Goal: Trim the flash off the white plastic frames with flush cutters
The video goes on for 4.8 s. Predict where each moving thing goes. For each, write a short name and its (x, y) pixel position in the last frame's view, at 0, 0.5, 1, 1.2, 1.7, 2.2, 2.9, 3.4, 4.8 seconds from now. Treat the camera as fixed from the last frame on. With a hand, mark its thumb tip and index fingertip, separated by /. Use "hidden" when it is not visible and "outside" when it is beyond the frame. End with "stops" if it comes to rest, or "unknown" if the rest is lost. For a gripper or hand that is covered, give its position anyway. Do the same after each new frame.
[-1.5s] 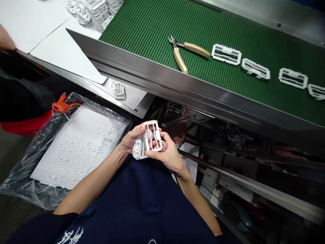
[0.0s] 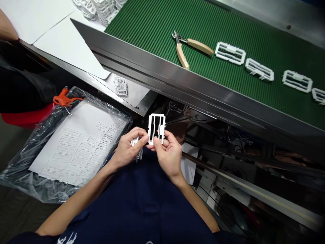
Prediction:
stack of white plastic frames: (137, 150) (134, 147) (131, 153) (131, 149) (134, 144) (136, 143) (135, 140) (136, 139) (134, 142)
left hand: (148, 137)/(150, 141) (144, 137)/(146, 140) (145, 136)/(147, 134) (146, 131)/(148, 130) (150, 127)/(148, 131) (152, 124)/(148, 127) (148, 121)/(147, 125) (148, 121)/(146, 124) (143, 121)/(144, 127)
right hand: (154, 138)/(157, 131) (153, 139)/(156, 131) (155, 140)/(158, 132) (155, 140)/(157, 133) (160, 140)/(160, 132) (153, 146)/(151, 131) (179, 130)/(161, 128) (180, 128)/(161, 128) (168, 134)/(161, 131)

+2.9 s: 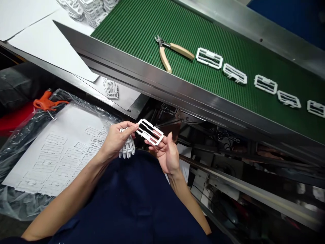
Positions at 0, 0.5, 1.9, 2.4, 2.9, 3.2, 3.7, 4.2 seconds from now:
stack of white plastic frames: (127, 145) (127, 144) (125, 147) (125, 145) (125, 144) (127, 144) (120, 150) (124, 155)
white plastic frame: (150, 132) (150, 132) (147, 134) (152, 133) (148, 135) (137, 136) hidden hidden
white plastic frame: (209, 58) (209, 58) (209, 58) (209, 58) (209, 58) (209, 58) (209, 58) (202, 50)
left hand: (140, 125)/(139, 128) (140, 125)/(138, 128) (135, 126)/(135, 131) (126, 120)/(134, 126) (122, 121)/(131, 124) (127, 122)/(134, 119) (130, 130)/(130, 134) (133, 140)/(130, 147)
right hand: (171, 132)/(153, 132) (171, 131)/(153, 131) (159, 137)/(153, 134) (162, 138)/(157, 133) (158, 140)/(153, 135) (144, 138)/(143, 145) (146, 134)/(150, 147) (204, 53)/(208, 42)

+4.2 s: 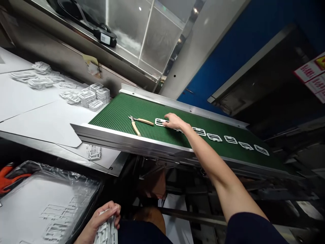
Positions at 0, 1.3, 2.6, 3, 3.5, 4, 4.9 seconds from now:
stack of white plastic frames: (107, 230) (101, 219) (105, 218) (104, 218) (98, 223) (96, 228) (96, 231)
white plastic frame: (162, 123) (129, 199) (128, 199) (127, 199) (116, 194) (114, 195) (112, 199)
left hand: (118, 204)/(114, 215) (119, 191)/(118, 200) (118, 190)/(118, 194) (118, 190)/(117, 196) (103, 194)/(103, 198) (100, 198)/(100, 202) (101, 199)/(101, 202)
right hand: (164, 124)/(164, 118) (134, 188)/(126, 195) (141, 182)/(129, 196) (141, 183)/(129, 197) (131, 197)/(125, 194) (128, 195)/(123, 193) (124, 201)/(120, 196)

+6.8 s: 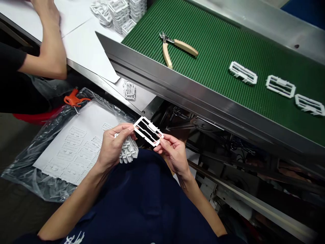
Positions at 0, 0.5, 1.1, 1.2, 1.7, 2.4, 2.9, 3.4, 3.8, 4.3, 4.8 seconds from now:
stack of white plastic frames: (127, 149) (127, 151) (120, 157) (120, 157) (120, 157) (120, 159) (121, 160) (120, 161) (118, 147) (122, 150) (120, 151)
white plastic frame: (148, 131) (146, 132) (137, 135) (137, 135) (136, 135) (136, 137) (137, 138) (145, 149) (146, 152) (144, 159) (142, 161)
left hand: (135, 128)/(137, 129) (132, 130)/(135, 130) (121, 136)/(125, 137) (121, 135)/(125, 137) (122, 135)/(125, 137) (123, 136)/(125, 138) (124, 137)/(127, 140) (133, 144)/(134, 148) (135, 143)/(136, 147) (132, 153)/(131, 159) (131, 155)/(129, 161)
right hand: (162, 139)/(157, 135) (159, 139)/(155, 135) (154, 142)/(149, 138) (155, 142)/(149, 138) (155, 142)/(149, 140) (153, 143)/(149, 142) (154, 145)/(149, 143) (150, 146)/(147, 146) (151, 147)/(150, 150) (148, 153)/(148, 157) (145, 154)/(146, 159)

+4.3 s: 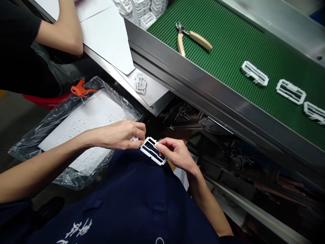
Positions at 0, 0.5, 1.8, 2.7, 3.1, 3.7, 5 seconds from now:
stack of white plastic frames: (134, 140) (132, 140) (128, 138) (124, 141) (124, 142) (123, 143) (125, 139)
white plastic frame: (154, 151) (152, 153) (150, 152) (147, 152) stops
left hand: (143, 144)/(141, 149) (142, 145)/(138, 151) (141, 144)/(139, 150) (137, 147)/(134, 154) (136, 148)/(133, 155) (135, 147)/(133, 153) (138, 146)/(135, 148)
right hand: (158, 145)/(156, 150) (155, 147)/(154, 152) (154, 146)/(153, 150) (151, 147)/(149, 150) (150, 148)/(149, 151) (151, 147)/(149, 151) (148, 149)/(146, 151)

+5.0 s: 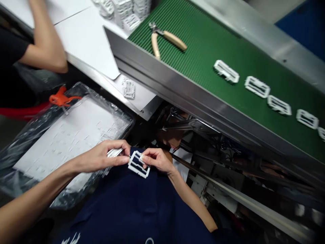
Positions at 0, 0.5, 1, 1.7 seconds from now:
stack of white plastic frames: (114, 155) (128, 150) (142, 146) (69, 194)
white plastic frame: (139, 164) hidden hidden (88, 185)

